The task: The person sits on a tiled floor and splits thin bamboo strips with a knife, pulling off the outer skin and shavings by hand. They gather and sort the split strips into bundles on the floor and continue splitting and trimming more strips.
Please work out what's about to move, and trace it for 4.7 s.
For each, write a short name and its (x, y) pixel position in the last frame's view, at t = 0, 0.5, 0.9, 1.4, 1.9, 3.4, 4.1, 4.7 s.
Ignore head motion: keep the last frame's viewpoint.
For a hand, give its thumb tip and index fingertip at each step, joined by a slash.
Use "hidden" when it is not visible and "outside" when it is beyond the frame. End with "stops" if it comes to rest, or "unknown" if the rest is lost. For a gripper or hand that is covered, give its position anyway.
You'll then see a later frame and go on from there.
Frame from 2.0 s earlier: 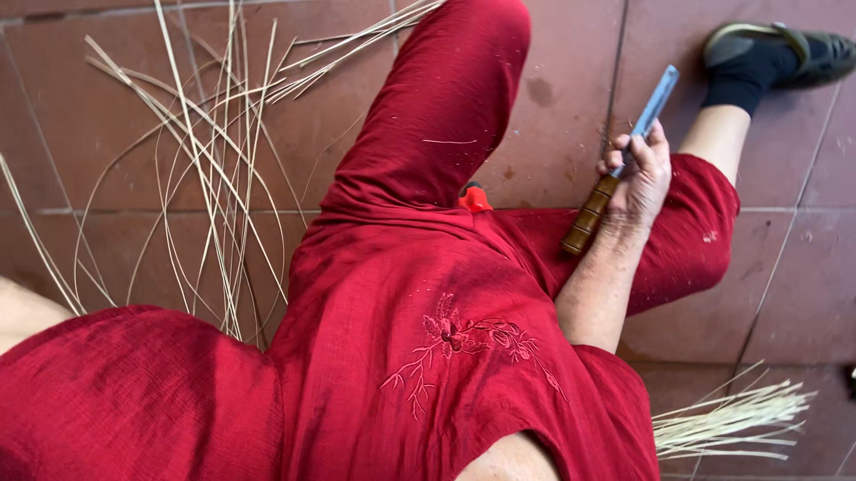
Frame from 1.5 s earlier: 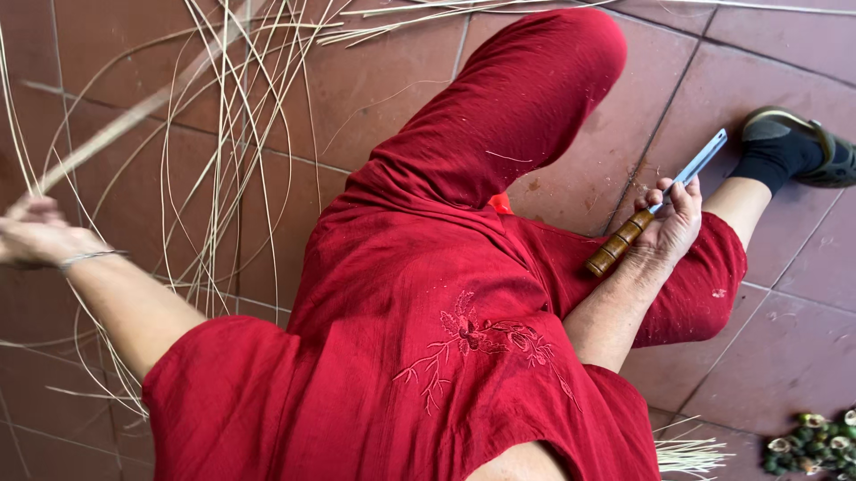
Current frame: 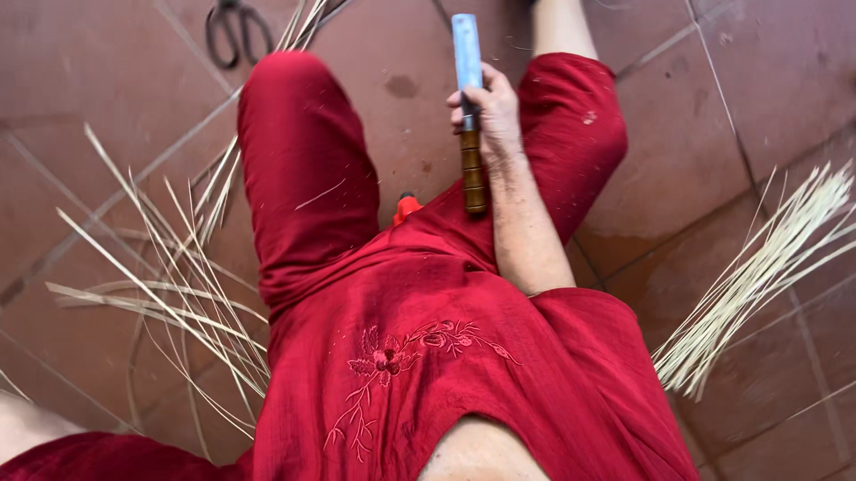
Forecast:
knife with wooden handle: (469, 118) (475, 165) (447, 185) (461, 199) (454, 158) (477, 117) stops
thin bamboo strip: hidden hidden (620, 312) (548, 319) (645, 322) hidden hidden hidden
thin bamboo strip: hidden hidden hidden hidden hidden (246, 48) (226, 10) (208, 2)
right hand: (465, 81)/(466, 55) (474, 94)/(480, 64) (453, 154)/(456, 121) (464, 189)/(464, 156) (459, 127)/(457, 103) (475, 81)/(476, 64) stops

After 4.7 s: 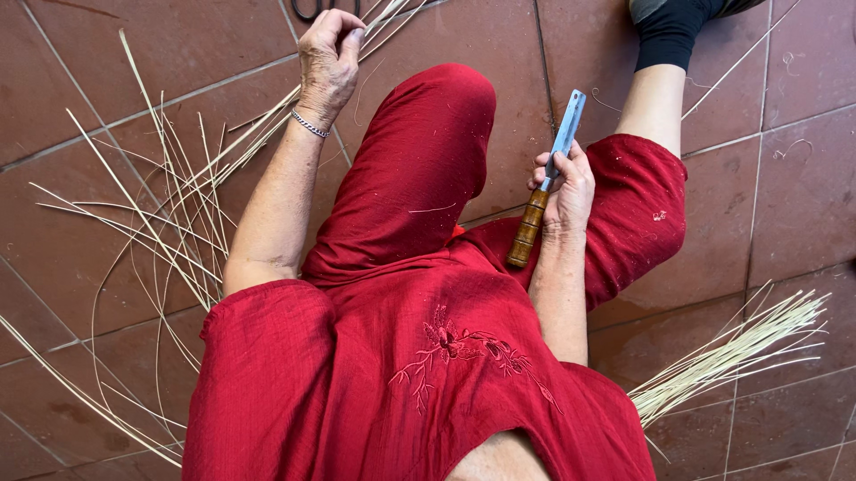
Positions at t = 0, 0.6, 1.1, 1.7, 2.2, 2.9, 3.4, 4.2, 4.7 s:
knife with wooden handle: (547, 179) (505, 162) (605, 143) (475, 207) (504, 197) (549, 176) (458, 200) (542, 174) (516, 178)
thin bamboo strip: (377, 21) (481, 99) (482, 126) (523, 148) (469, 174) (413, 163) (494, 147) (440, 176) (464, 165)
left hand: (359, 21)/(360, 21) (433, 124)/(452, 109) (354, 189)/(364, 187) (435, 185)/(443, 182) (381, 200)/(392, 198) (184, 202)/(183, 183) (417, 199)/(420, 179) (320, 211)/(327, 200) (374, 206)/(377, 195)
right hand: (559, 153)/(559, 137) (516, 149)/(503, 95) (637, 97)/(646, 65) (479, 195)/(469, 160) (509, 184)/(504, 161) (555, 156)/(555, 144) (461, 191)/(457, 175) (548, 155)/(551, 137) (523, 163)/(523, 138)

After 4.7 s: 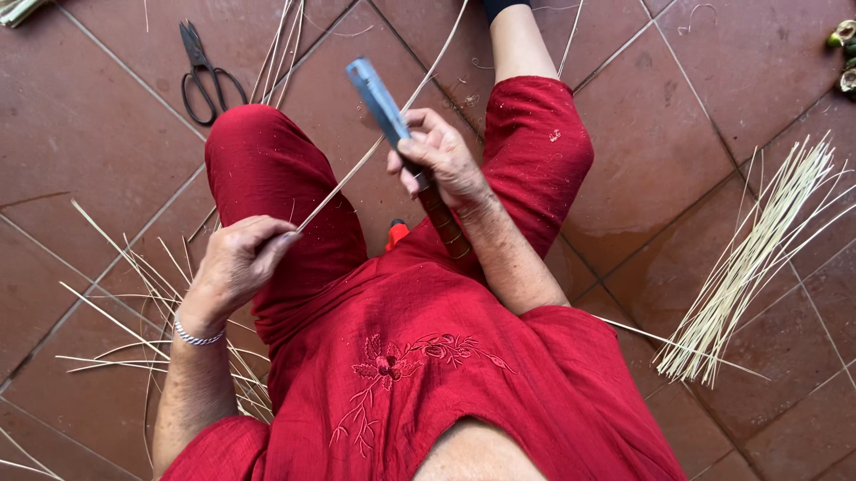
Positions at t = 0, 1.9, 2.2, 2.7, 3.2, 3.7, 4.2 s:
knife with wooden handle: (409, 158) (440, 109) (446, 112) (454, 113) (450, 126) (453, 127) (457, 131)
thin bamboo strip: (356, 168) (117, 392) (236, 473) hidden hidden hidden hidden
thin bamboo strip: hidden hidden hidden hidden (222, 150) (231, 111) (237, 107)
left hand: (294, 239)/(294, 229) (117, 452)/(127, 434) (203, 411)/(213, 394) (188, 369)/(187, 367) (202, 145)/(198, 144) (225, 117)/(222, 115) (221, 120)/(224, 116)
right hand: (405, 141)/(398, 121) (420, 75)/(417, 64) (428, 77)/(429, 71) (440, 78)/(440, 75) (440, 92)/(439, 84) (446, 98)/(446, 85) (451, 101)/(452, 85)

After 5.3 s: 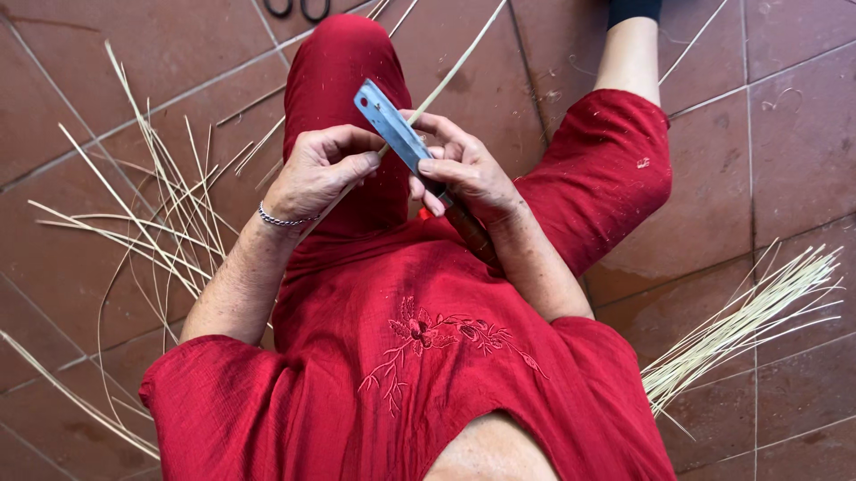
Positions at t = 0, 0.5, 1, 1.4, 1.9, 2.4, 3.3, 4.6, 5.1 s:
knife with wooden handle: (425, 171) (509, 118) (441, 177) (493, 132) (470, 109) (397, 155) (468, 117) (490, 133) (501, 132)
thin bamboo strip: (428, 102) (439, 121) (479, 125) (386, 149) (344, 173) (417, 103) (357, 148) (434, 107) (441, 103)
left hand: (374, 156)/(385, 145) (353, 179)/(362, 175) (378, 170)/(389, 169) (254, 213)/(268, 207) (148, 249)/(151, 238) (356, 170)/(353, 157) (243, 225)/(245, 215) (383, 144)/(385, 145) (382, 147)/(386, 147)
right hand: (429, 162)/(408, 121) (507, 106)/(504, 66) (442, 167)/(430, 142) (496, 119)/(492, 92) (475, 89)/(479, 71) (398, 141)/(395, 124) (467, 92)/(473, 81) (497, 109)/(498, 60) (516, 95)/(516, 43)

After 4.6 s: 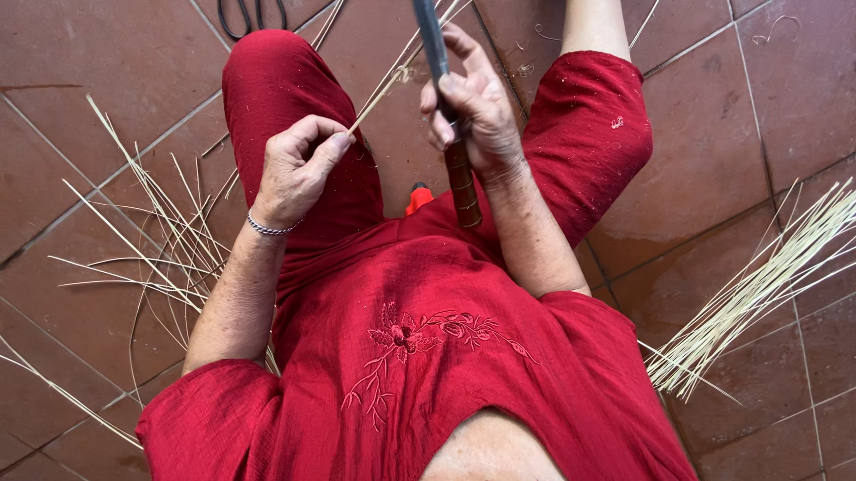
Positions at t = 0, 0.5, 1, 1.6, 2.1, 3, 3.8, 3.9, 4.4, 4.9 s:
knife with wooden handle: (448, 107) (464, 105) (469, 111) (473, 119) (569, 154) (424, 142) (461, 95) (470, 83) (446, 101) (448, 107)
thin bamboo strip: (385, 90) (395, 86) (390, 78) (370, 61) (336, 37) (388, 133) (355, 145) (351, 144) (360, 134) (372, 126)
left hand: (344, 137)/(348, 137) (345, 140)/(350, 140) (342, 135)/(347, 139) (332, 122)/(337, 127) (317, 79)/(325, 83) (362, 153)/(367, 152) (264, 234)/(270, 227) (250, 244)/(255, 235) (291, 217)/(295, 191) (313, 176)/(319, 169)
right hand: (448, 80)/(443, 31) (469, 64)/(463, 11) (479, 67)/(464, 19) (481, 83)/(466, 36) (585, 132)/(580, 78) (422, 124)/(418, 104) (455, 67)/(459, 48) (465, 55)/(471, 37) (439, 74)/(449, 57) (442, 86)/(451, 69)

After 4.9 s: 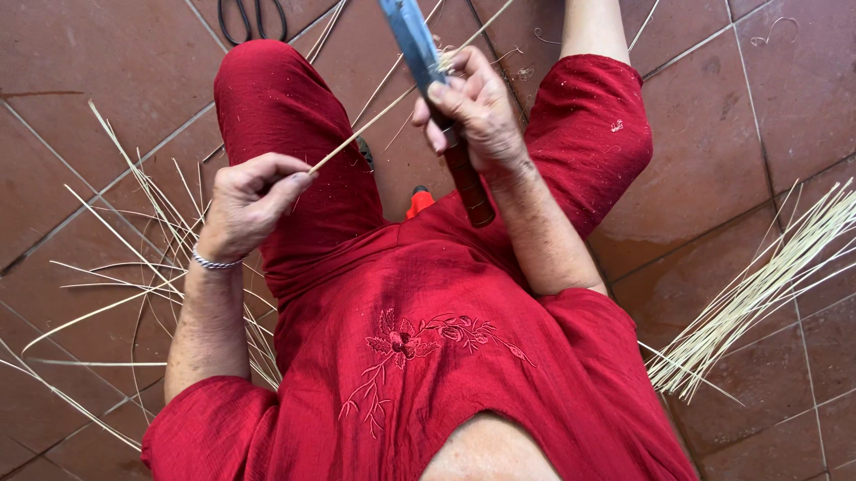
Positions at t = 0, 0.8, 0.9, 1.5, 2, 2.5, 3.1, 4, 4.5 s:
knife with wooden handle: (441, 107) (448, 96) (449, 97) (433, 123) (442, 118) (490, 106) (561, 87) (589, 89) (562, 92)
thin bamboo strip: (364, 127) (363, 130) (366, 127) (389, 130) (391, 125) (399, 122) (407, 115) (419, 92) (481, 80)
left hand: (305, 178)/(311, 170) (290, 184)/(298, 177) (307, 178)/(312, 164) (356, 154)/(364, 150) (359, 150)/(366, 150) (318, 172)/(327, 171) (260, 189)/(270, 183) (287, 167)/(269, 127) (411, 112)/(413, 107)
right hand: (434, 86)/(444, 69) (450, 82)/(455, 67) (448, 84)/(457, 69) (436, 112)/(435, 96) (437, 108)/(436, 91) (486, 81)/(491, 69) (568, 51)/(576, 36) (595, 49)/(604, 30) (568, 58)/(574, 44)

